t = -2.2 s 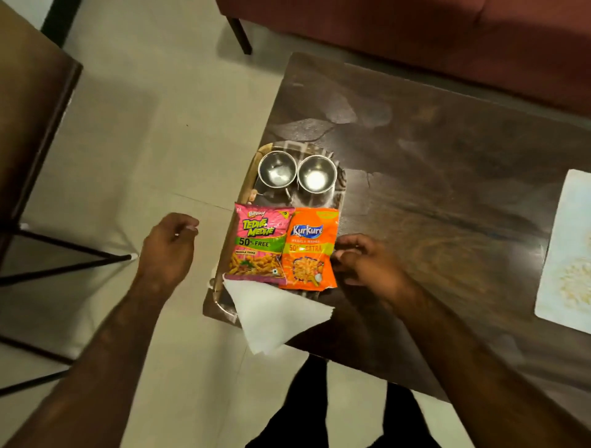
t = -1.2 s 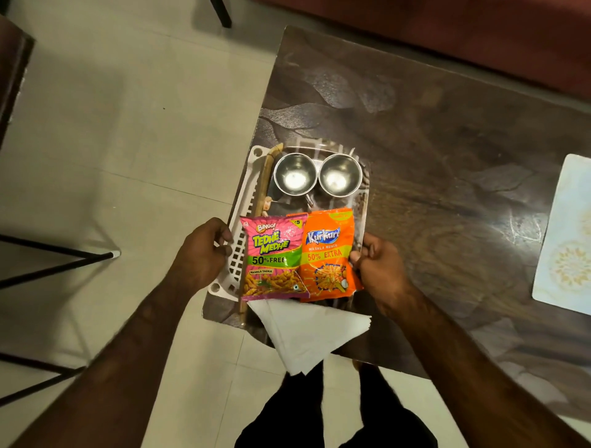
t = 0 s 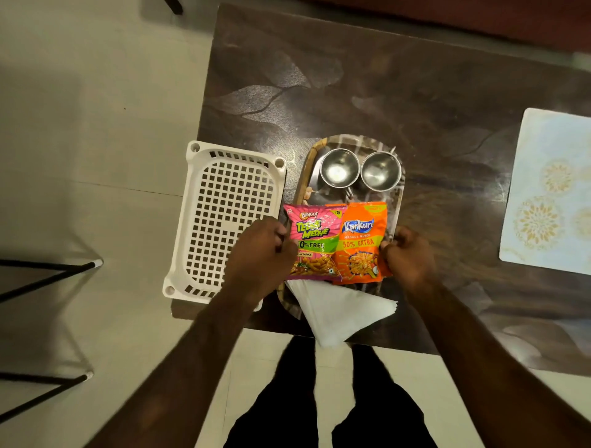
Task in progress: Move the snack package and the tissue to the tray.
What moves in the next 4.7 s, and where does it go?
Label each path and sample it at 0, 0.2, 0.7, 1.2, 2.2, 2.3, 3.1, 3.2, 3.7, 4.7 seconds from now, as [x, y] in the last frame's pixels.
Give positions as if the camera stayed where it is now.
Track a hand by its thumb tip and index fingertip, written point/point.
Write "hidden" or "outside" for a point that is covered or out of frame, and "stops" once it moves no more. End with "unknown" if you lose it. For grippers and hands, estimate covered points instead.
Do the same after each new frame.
pink Tedhe Medhe snack packet: [314, 242] [316, 241] [314, 241] [212, 216] [204, 203] stops
orange Kurkure snack packet: [361, 242] [360, 241] [362, 242] [293, 235] [266, 219] stops
folded white tissue: [338, 309] [334, 309] [334, 309] [334, 309] [326, 310] [324, 309] [217, 281] [215, 278] stops
left hand: [293, 239]/[286, 235] [307, 239]/[296, 236] [309, 238]/[305, 227] [202, 214]/[202, 208] [309, 311]/[316, 298] [305, 299]/[301, 285] [203, 284]/[178, 278] [200, 279]/[161, 266] [343, 201]/[335, 148] [343, 196]/[342, 134]
right hand: [384, 244]/[377, 233] [388, 248]/[390, 233] [375, 227]/[376, 224] [312, 215]/[313, 208] [332, 301]/[329, 283] [328, 301]/[326, 291] [317, 267]/[305, 255] [332, 263]/[319, 252] [386, 189]/[390, 144] [379, 205]/[388, 183]

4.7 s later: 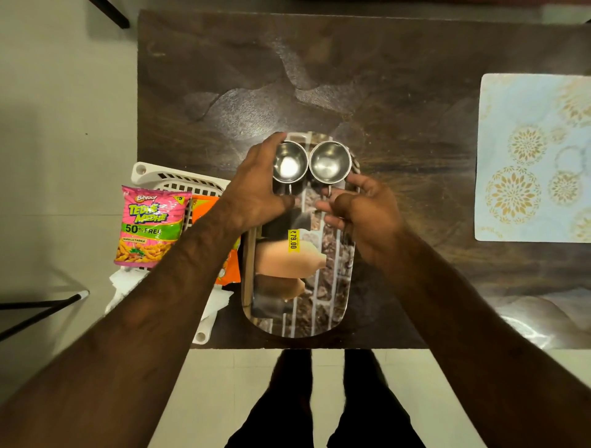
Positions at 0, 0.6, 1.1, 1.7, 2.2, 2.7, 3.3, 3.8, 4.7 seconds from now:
orange Kurkure snack packet: [216, 238] [216, 238] [216, 238] [216, 238] [215, 238] [234, 268] [266, 250] [286, 269] [280, 229]
left hand: [293, 200]/[282, 133] [292, 199]/[286, 137] [288, 197]/[287, 136] [263, 196]/[242, 136] [203, 270]/[208, 251] [215, 227]/[205, 202] [230, 210]/[232, 215] [269, 211]/[269, 200] [267, 256]/[266, 228]
right hand: [334, 203]/[342, 178] [317, 184]/[338, 143] [323, 185]/[344, 145] [348, 190]/[367, 152] [227, 240]/[235, 223] [241, 242]/[235, 240] [308, 248]/[308, 255] [298, 268]/[293, 268] [293, 234]/[299, 224]

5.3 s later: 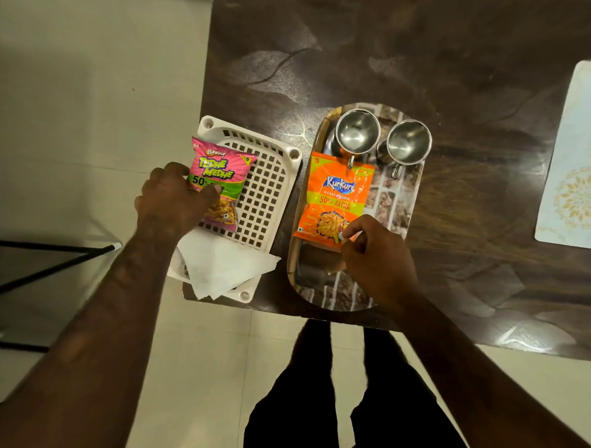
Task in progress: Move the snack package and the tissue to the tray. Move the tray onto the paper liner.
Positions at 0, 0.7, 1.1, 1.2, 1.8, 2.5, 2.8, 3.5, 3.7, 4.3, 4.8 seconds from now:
pink Tedhe Medhe snack packet: [219, 183] [316, 215] [396, 233] [401, 232] [394, 218] [390, 220] stops
folded white tissue: [222, 263] [222, 263] [222, 263] [222, 263] [222, 263] [219, 262] [219, 259] [234, 258] [254, 252] [307, 259] [326, 263]
left hand: [219, 188]/[190, 177] [323, 230]/[298, 197] [395, 235]/[368, 214] [384, 232]/[364, 212] [381, 238]/[377, 199] [193, 259]/[182, 252] [206, 276]/[197, 277] [185, 250]/[201, 253] [210, 243]/[223, 236] [283, 262]/[278, 249] [318, 270]/[327, 250]
right hand: [350, 242]/[348, 235] [348, 230]/[343, 221] [399, 243]/[399, 228] [403, 241]/[403, 229] [396, 225]/[410, 212] [348, 264]/[339, 261] [239, 256]/[239, 236] [240, 250]/[245, 249] [265, 248]/[262, 246] [324, 258]/[315, 238] [325, 311]/[335, 271]

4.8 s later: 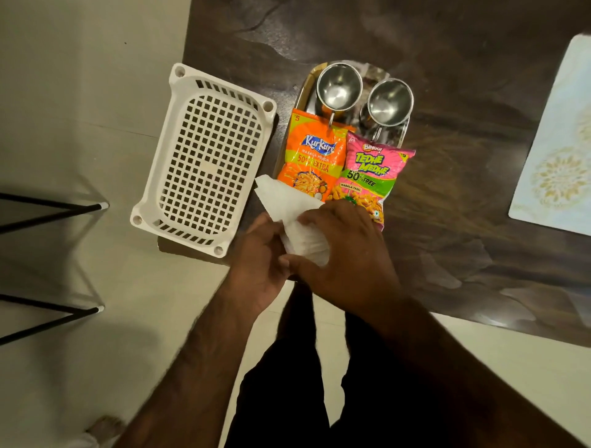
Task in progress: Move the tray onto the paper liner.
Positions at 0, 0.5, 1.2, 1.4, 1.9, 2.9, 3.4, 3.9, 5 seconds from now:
white plastic basket: [209, 166] [209, 166] [209, 166] [209, 166] [209, 166] [209, 166] [206, 167] [215, 171] [218, 190]
folded white tissue: [297, 218] [305, 221] [314, 232] [311, 239] [321, 239] [314, 236] stops
left hand: [287, 223]/[300, 206] [291, 224]/[303, 204] [287, 217]/[305, 215] [299, 241]/[303, 226] [310, 238]/[298, 222] [236, 247]/[226, 256] [176, 231]/[186, 227] [198, 246]/[197, 230] [282, 274]/[277, 265]
right hand: [287, 258]/[303, 224] [300, 253]/[308, 231] [308, 257]/[297, 243] [308, 265]/[298, 249] [332, 265]/[322, 236] [366, 187]/[351, 180] [248, 110]/[225, 90] [252, 117]/[232, 102] [348, 51]/[357, 63]

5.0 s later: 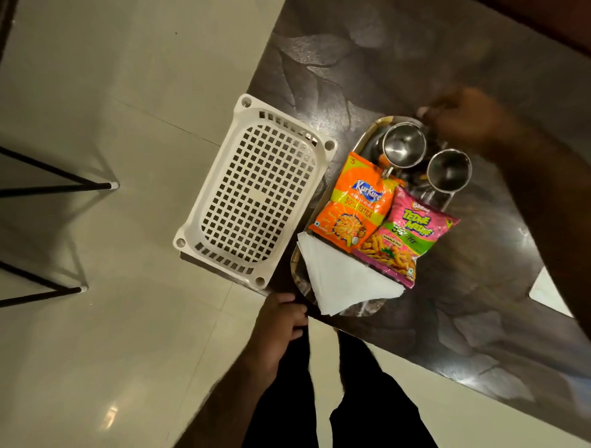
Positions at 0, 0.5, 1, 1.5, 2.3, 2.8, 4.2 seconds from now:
brick-patterned serving tray: [377, 217] [374, 220] [404, 233] [517, 247] outside outside outside
pink Tedhe Medhe snack packet: [406, 236] [408, 239] [433, 265] [520, 286] outside outside outside
orange Kurkure snack packet: [356, 205] [357, 207] [398, 208] [538, 221] outside outside outside
folded white tissue: [340, 276] [340, 276] [343, 271] [444, 244] outside stops
steel cup: [404, 145] [405, 148] [487, 172] outside outside outside outside
steel cup: [449, 171] [451, 178] [519, 222] outside outside outside outside
left hand: [308, 313]/[301, 300] [329, 308]/[316, 285] [333, 302]/[318, 256] [456, 260]/[462, 209] outside outside outside
right hand: [420, 113]/[422, 124] [418, 114]/[412, 130] [516, 145]/[493, 162] outside outside outside outside

